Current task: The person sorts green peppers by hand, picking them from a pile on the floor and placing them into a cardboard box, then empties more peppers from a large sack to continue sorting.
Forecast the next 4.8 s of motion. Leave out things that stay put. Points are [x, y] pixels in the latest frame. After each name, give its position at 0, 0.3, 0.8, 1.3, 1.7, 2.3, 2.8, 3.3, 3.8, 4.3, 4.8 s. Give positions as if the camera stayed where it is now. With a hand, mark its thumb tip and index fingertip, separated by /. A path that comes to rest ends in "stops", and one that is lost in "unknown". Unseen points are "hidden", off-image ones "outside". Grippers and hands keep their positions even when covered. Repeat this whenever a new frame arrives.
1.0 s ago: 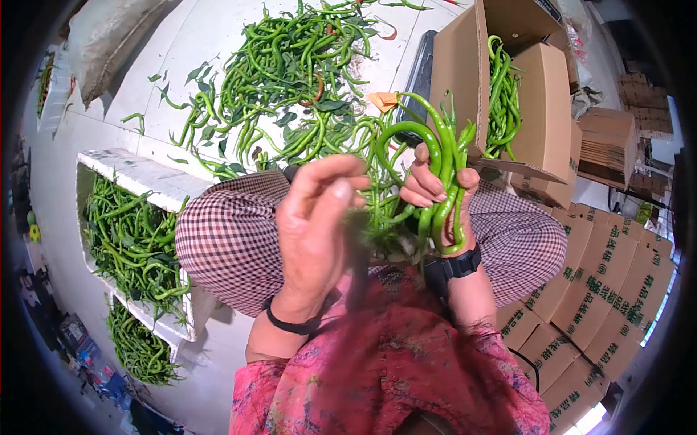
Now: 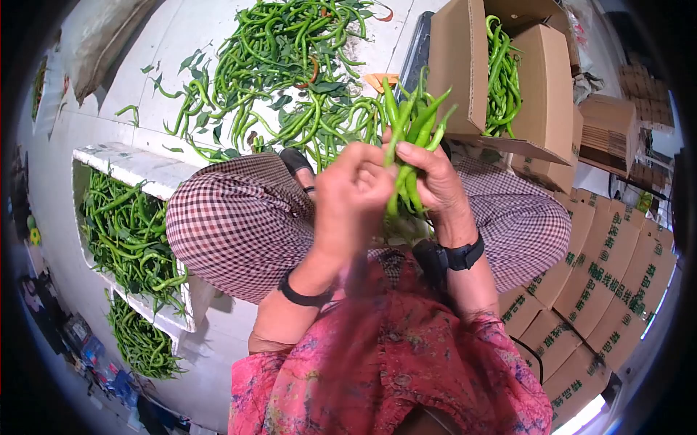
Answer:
bunch of green peppers: [413, 147] [429, 150] [413, 152] [468, 154] [606, 101] [507, 109] [499, 108] [499, 108] hidden hidden hidden
slender green pepper: [399, 128] [378, 109] [394, 127] hidden hidden hidden hidden hidden hidden hidden hidden
long light green pepper: hidden hidden hidden hidden hidden hidden hidden hidden [237, 120] [254, 131] [253, 140]
left hand: [391, 169]/[383, 164] [362, 154]/[358, 148] [385, 166]/[382, 159] [405, 195]/[407, 181] [327, 215]/[324, 206] [277, 133]/[278, 130] [313, 141]/[316, 141] [315, 148]/[316, 147] [240, 147]/[231, 141] [255, 142]/[253, 140] [257, 165]/[259, 161]
right hand: [403, 148]/[390, 130] [450, 149]/[405, 126] [407, 148]/[392, 125] [471, 161]/[460, 119] [608, 80]/[593, 62] [524, 111]/[518, 107] [527, 120]/[530, 109] [532, 108]/[527, 104] [541, 99]/[541, 88] [343, 154]/[343, 148] [321, 133]/[316, 123]

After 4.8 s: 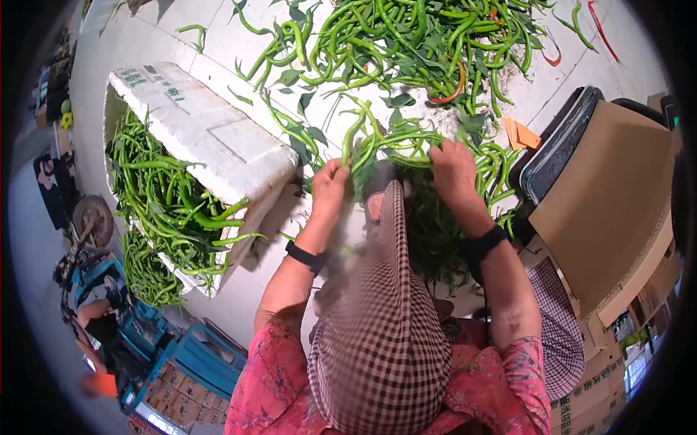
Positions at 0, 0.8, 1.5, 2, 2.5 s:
long light green pepper: [351, 135] [374, 146] [371, 152] [414, 173] hidden
long curved green pepper: [414, 136] [451, 169] [456, 165] [445, 156] [439, 163]
left hand: [347, 170]/[350, 163] [366, 175]/[364, 173] [361, 181]/[357, 174] [392, 196]/[392, 192] [365, 192]/[361, 180]
right hand: [436, 168]/[435, 155] [466, 162]/[449, 165] [460, 171]/[446, 167] [403, 184]/[399, 186] [429, 183]/[418, 179]

